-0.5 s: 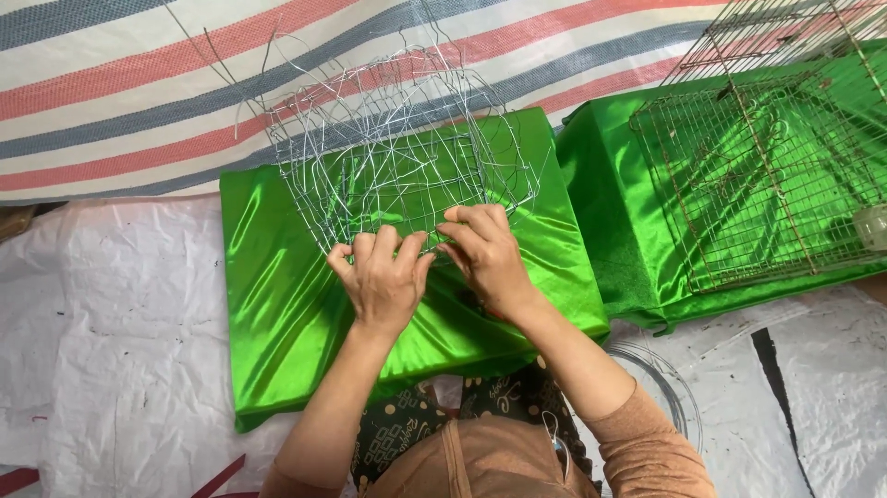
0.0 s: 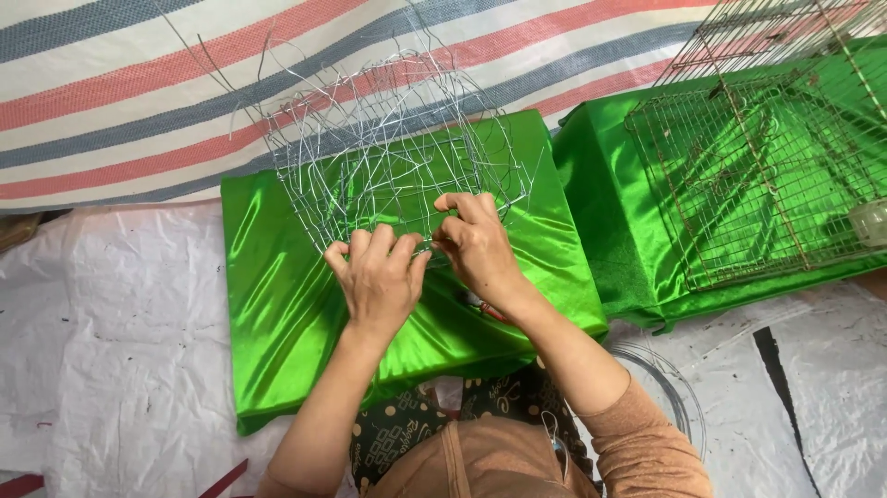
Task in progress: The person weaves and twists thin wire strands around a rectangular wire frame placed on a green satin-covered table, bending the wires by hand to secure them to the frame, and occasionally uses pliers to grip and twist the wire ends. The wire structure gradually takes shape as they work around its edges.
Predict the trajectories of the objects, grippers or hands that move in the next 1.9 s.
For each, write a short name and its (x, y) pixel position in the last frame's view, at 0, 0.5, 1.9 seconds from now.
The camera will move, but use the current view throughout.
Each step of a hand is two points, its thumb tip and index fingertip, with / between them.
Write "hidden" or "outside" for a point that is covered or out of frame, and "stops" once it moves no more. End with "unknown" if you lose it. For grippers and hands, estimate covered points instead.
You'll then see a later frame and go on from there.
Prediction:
left hand: (430, 248)/(416, 241) (416, 225)/(410, 225) (421, 245)/(405, 241)
right hand: (434, 241)/(437, 242) (430, 236)/(437, 237) (459, 264)/(451, 258)

